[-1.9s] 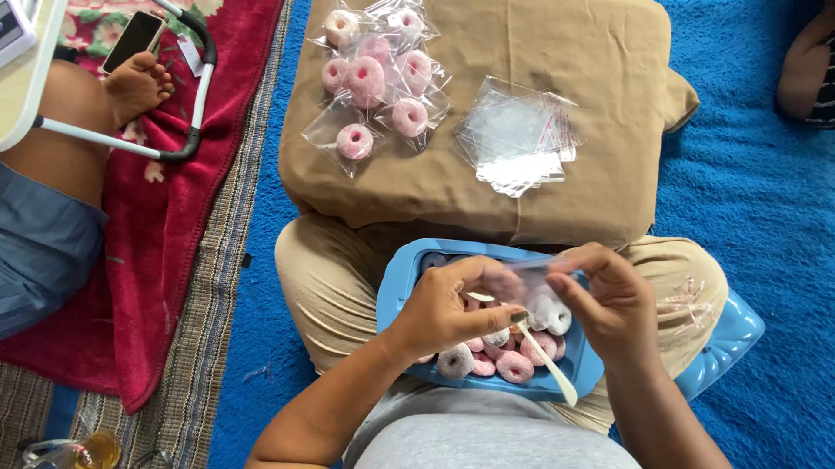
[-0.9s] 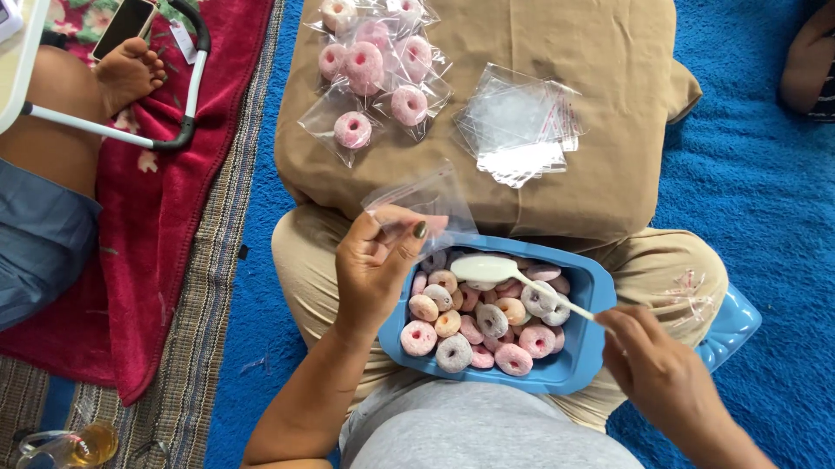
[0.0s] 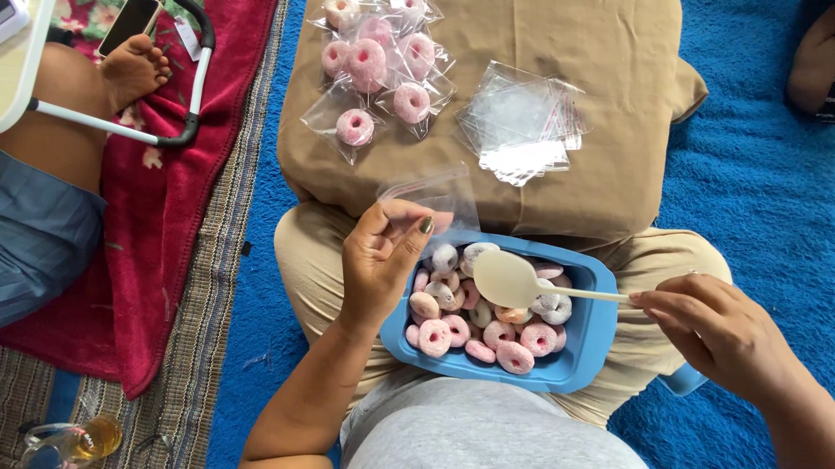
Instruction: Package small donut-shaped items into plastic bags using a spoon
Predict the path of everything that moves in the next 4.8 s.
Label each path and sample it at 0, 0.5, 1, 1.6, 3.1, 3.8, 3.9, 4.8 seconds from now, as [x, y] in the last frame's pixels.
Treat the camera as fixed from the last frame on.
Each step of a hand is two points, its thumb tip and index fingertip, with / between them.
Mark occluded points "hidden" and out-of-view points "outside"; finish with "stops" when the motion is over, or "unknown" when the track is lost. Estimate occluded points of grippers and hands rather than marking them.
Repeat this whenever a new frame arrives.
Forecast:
white plastic spoon: [555, 289] [542, 263] [530, 267] [574, 275] [582, 277] [664, 242] [663, 232] [646, 241]
clear plastic bag: [431, 208] [435, 218] [427, 212] [431, 214] [471, 225] [496, 262] [504, 269] [521, 268]
white powdered mini donut: hidden hidden hidden [475, 315] [499, 302] [546, 253] [538, 244] [524, 247]
left hand: [428, 226]/[428, 219] [431, 225]/[431, 220] [425, 221]/[425, 216] [431, 223]/[433, 218] [463, 237]/[462, 231] [482, 266]/[485, 256] [488, 270]/[492, 270] [490, 275]/[497, 259]
right hand: [659, 316]/[637, 295] [637, 317]/[614, 289] [615, 316]/[594, 289] [681, 321]/[652, 294] [659, 257]/[633, 264] [816, 255]/[799, 239] outside/[792, 230] outside/[785, 251]

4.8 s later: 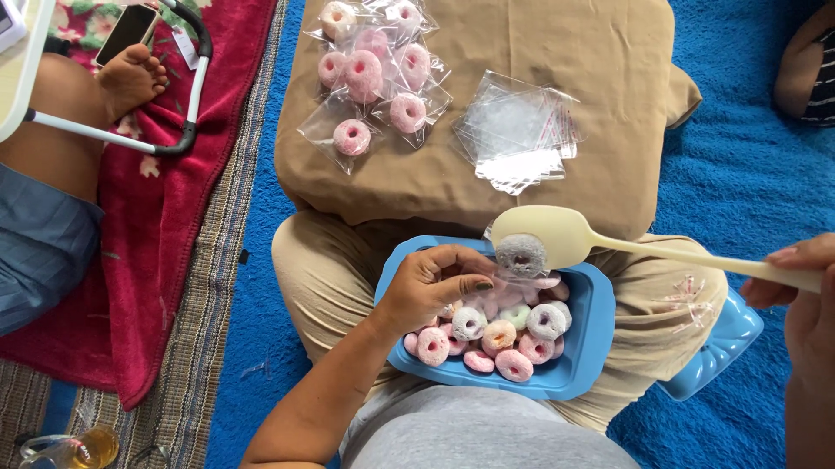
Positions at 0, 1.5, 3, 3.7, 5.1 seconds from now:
white plastic spoon: [642, 249] [605, 292] [627, 311] [510, 338] [510, 338]
clear plastic bag: [517, 278] [515, 268] [435, 219] [467, 235] [515, 252]
white powdered mini donut: [521, 257] [520, 237] [429, 196] [465, 221] [512, 258]
left hand: [486, 285]/[493, 269] [503, 265]/[507, 228] [421, 223]/[412, 188] [455, 250]/[450, 209] [489, 255]/[513, 229]
right hand: outside/[779, 259] [674, 464]/[665, 408] [745, 447]/[739, 435] [577, 367]/[544, 352] [545, 247]/[551, 239]

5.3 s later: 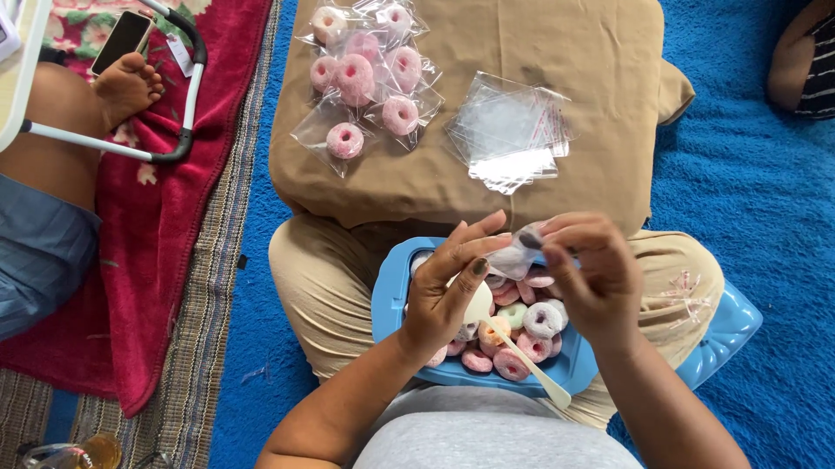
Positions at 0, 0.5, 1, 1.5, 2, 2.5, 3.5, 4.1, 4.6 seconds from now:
clear plastic bag: [511, 254] [515, 261] [519, 262] [524, 265] [510, 274] [522, 282] [514, 269] [517, 276] [521, 276]
white powdered mini donut: [508, 261] [511, 279] [514, 281] [518, 287] [510, 290] [513, 294] [507, 289] [516, 287] [519, 298]
left hand: [483, 261]/[507, 239] [487, 257]/[510, 241] [491, 263]/[493, 246] [495, 258]/[497, 253] [498, 268]/[507, 247] [500, 277]/[520, 260] [476, 268]/[487, 244] [486, 269]/[495, 237] [494, 277]/[501, 251]
right hand: [541, 250]/[548, 242] [542, 269]/[550, 255] [546, 270]/[553, 267] [579, 260]/[589, 258] [517, 249]/[513, 251] [572, 254]/[573, 251] [708, 283]/[712, 285] [549, 268]/[553, 261] [550, 281]/[558, 265]

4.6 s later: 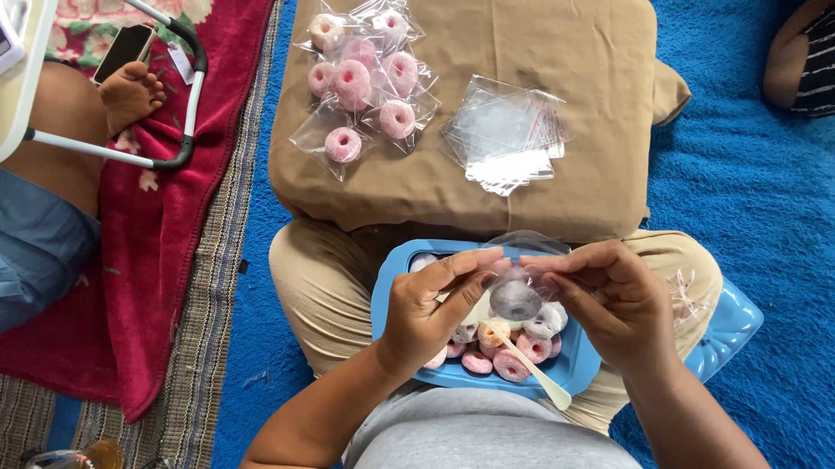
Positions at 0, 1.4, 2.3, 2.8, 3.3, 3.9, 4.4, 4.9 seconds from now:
clear plastic bag: [518, 278] [533, 338] [537, 329] [523, 339] [519, 333] [359, 148] [363, 149] [395, 116]
white powdered mini donut: [515, 300] [537, 350] [526, 338] [525, 341] [519, 335] [359, 152] [360, 150] [393, 115]
bagged pink donut: [397, 120] [397, 120] [397, 120] [397, 120] [397, 120] [397, 120] [397, 120] [437, 111]
bagged pink donut: [351, 82] [351, 82] [351, 82] [351, 82] [351, 82] [351, 82] [351, 82] [362, 47]
bagged pink donut: [321, 79] [321, 79] [321, 79] [321, 79] [321, 79] [321, 79] [321, 79] [329, 51]
bagged pink donut: [359, 52] [359, 52] [359, 52] [359, 52] [359, 52] [359, 52] [359, 52] [361, 22]
left hand: [491, 279]/[497, 253] [497, 330]/[497, 290] [504, 333]/[496, 315] [499, 342]/[493, 292] [501, 326]/[506, 318] [331, 107]/[330, 93] [385, 132]/[342, 83] [422, 110]/[385, 46]
right hand: [547, 282]/[554, 266] [595, 323]/[566, 319] [549, 328]/[547, 319] [571, 333]/[542, 317] [558, 328]/[527, 309] [584, 308]/[557, 294] stops

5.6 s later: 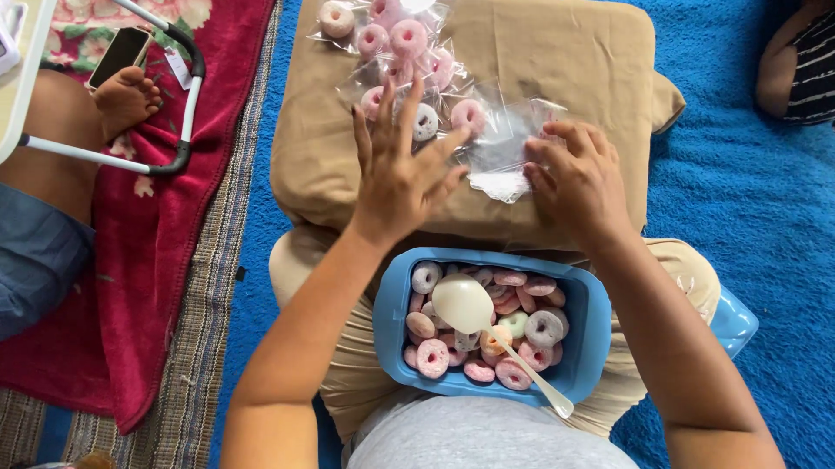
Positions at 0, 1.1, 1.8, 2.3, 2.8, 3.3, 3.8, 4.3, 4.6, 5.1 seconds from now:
stack of clear plastic bags: [502, 151] [537, 160] [540, 134] [533, 179] [511, 186] [516, 181] stops
clear plastic bag: hidden [583, 164] [621, 174] [584, 142] [546, 148] [578, 130] [613, 118] [594, 237] [545, 261] [545, 260]
bagged pink donut: [468, 117] [493, 123] [496, 107] [479, 91] stops
left hand: [465, 164]/[463, 127] [518, 220]/[507, 170] [502, 138]/[502, 144] [504, 193]/[509, 186] [503, 152]/[495, 132] [506, 194]/[503, 176] [527, 244]/[533, 186] [515, 229]/[517, 190] [494, 229]/[514, 191] [489, 227]/[506, 191]
right hand: [531, 165]/[532, 151] [627, 173]/[621, 170] [652, 170]/[646, 172] [600, 171]/[594, 169] [571, 164]/[563, 162] [612, 144]/[602, 145] [651, 139]/[638, 119] [630, 245]/[618, 247] [581, 283]/[572, 285] [588, 265]/[581, 270]

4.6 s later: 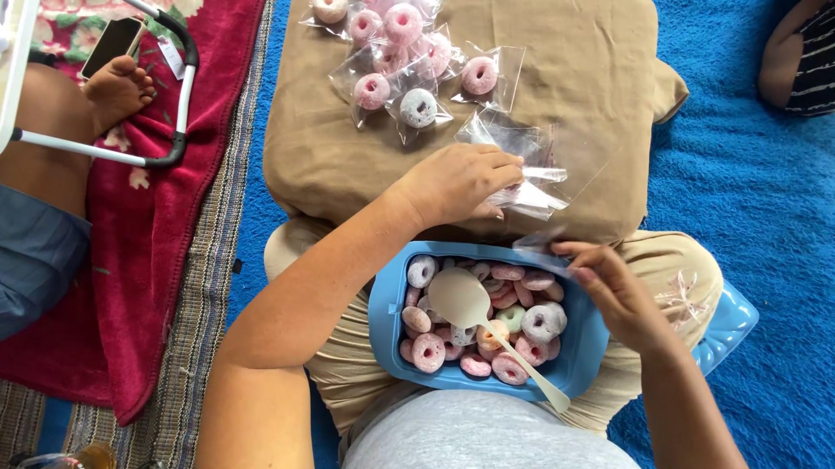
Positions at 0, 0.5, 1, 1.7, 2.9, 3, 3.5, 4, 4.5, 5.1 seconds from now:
blue tub of mini donuts: [487, 318] [487, 318] [487, 318] [487, 318] [512, 337] [497, 330] [485, 321] stops
stack of clear plastic bags: [517, 165] [517, 169] [516, 166] [510, 169] [510, 169] [510, 169] [510, 169] [502, 169] [490, 169] [493, 167]
clear plastic bag: [545, 250] [545, 249] [543, 266] [535, 271] [565, 264] [544, 261] [550, 260] [466, 271] [430, 235] [435, 255]
left hand: [494, 218]/[514, 178] [489, 216]/[506, 179] [500, 198]/[517, 175] [409, 235]/[401, 241] [417, 245]/[428, 229] [402, 245]/[415, 227] [460, 298]/[455, 243] [442, 276]/[445, 266] [395, 246]/[395, 247] [408, 258]/[407, 263]
right hand: [582, 272]/[572, 275] [589, 255]/[582, 260] [573, 278]/[568, 281] [559, 289]/[555, 282] [592, 280]/[592, 272] [571, 270]/[570, 264] [564, 306]/[565, 297] [526, 214]/[529, 165] [478, 242]/[482, 164] [513, 210]/[495, 177]

